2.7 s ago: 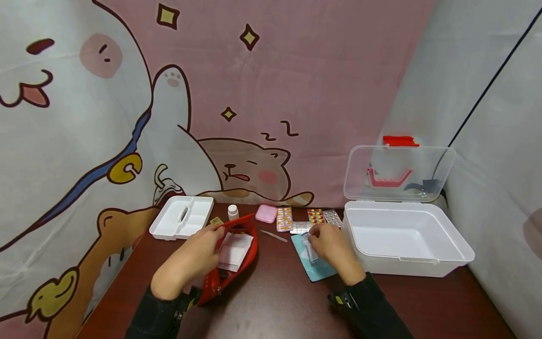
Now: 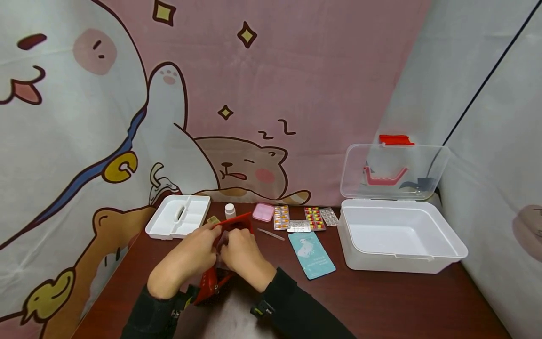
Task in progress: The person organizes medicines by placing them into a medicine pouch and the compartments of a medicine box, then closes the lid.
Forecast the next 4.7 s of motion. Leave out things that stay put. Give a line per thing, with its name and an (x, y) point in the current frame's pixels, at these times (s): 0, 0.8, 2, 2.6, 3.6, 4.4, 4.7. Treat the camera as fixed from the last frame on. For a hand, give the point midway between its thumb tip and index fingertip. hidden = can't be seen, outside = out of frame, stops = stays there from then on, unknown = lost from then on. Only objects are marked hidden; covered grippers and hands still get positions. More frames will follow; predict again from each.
teal flat packet: (312, 255) (312, 255) (309, 256) (311, 259) (313, 235) (261, 247) (248, 248)
right hand: (227, 250) (278, 239) (313, 248) (316, 250) (319, 220) (266, 230) (254, 234)

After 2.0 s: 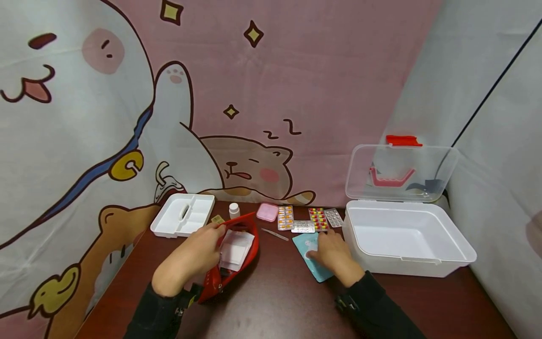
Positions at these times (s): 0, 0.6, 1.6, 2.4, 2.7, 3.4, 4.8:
teal flat packet: (313, 257) (316, 260) (318, 236) (266, 247) (252, 248) (237, 248) (236, 248)
right hand: (318, 249) (321, 251) (323, 221) (271, 230) (258, 234) (242, 237) (242, 236)

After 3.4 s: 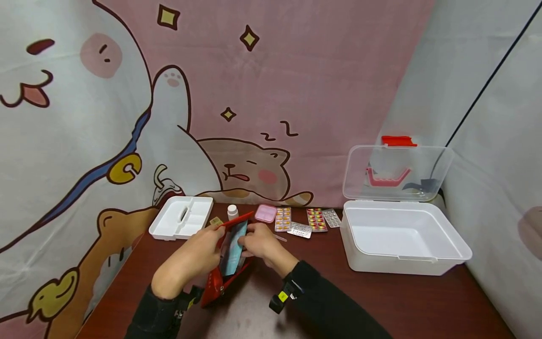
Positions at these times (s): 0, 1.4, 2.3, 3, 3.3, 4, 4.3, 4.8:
right hand: (240, 238) (240, 237) (249, 234) (266, 242) (278, 243) (298, 233) (298, 231) (298, 237)

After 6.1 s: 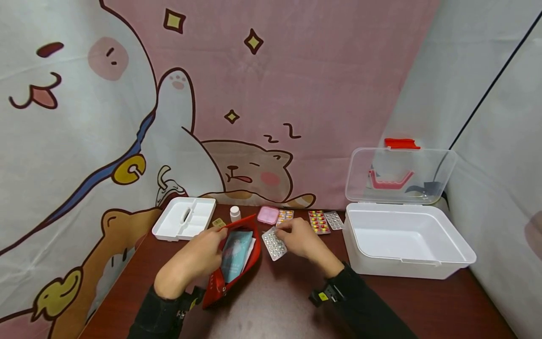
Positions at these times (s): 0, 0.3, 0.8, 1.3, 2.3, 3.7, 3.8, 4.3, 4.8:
silver blister pack of white tablets: (274, 244) (259, 243) (244, 248) (236, 252) (227, 256) stops
right hand: (277, 233) (263, 233) (247, 238) (242, 241) (245, 241) (290, 223) (291, 223) (289, 223) (296, 225)

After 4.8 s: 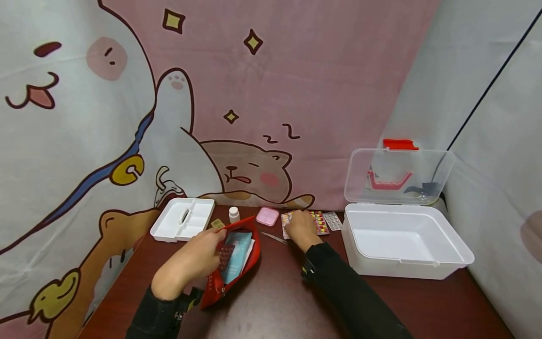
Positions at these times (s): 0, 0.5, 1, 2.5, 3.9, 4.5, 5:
blister pack of orange and white capsules: (287, 225) (292, 224) (286, 224) (238, 252) (229, 249) (227, 253) (228, 254)
right hand: (295, 226) (299, 226) (292, 218) (240, 245) (235, 250) (241, 252) (265, 235)

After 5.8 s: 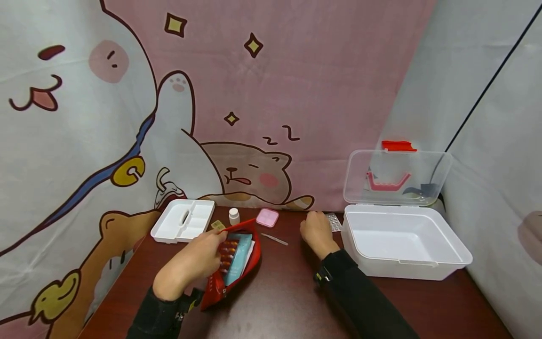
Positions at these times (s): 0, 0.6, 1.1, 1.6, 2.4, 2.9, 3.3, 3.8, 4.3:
blister pack of red and yellow capsules: (313, 220) (311, 218) (307, 222) (303, 225) (298, 236) (283, 237) (263, 243) (246, 247) (237, 248)
right hand: (310, 223) (317, 227) (315, 230) (313, 233) (303, 233) (286, 230) (267, 236) (249, 240) (244, 239)

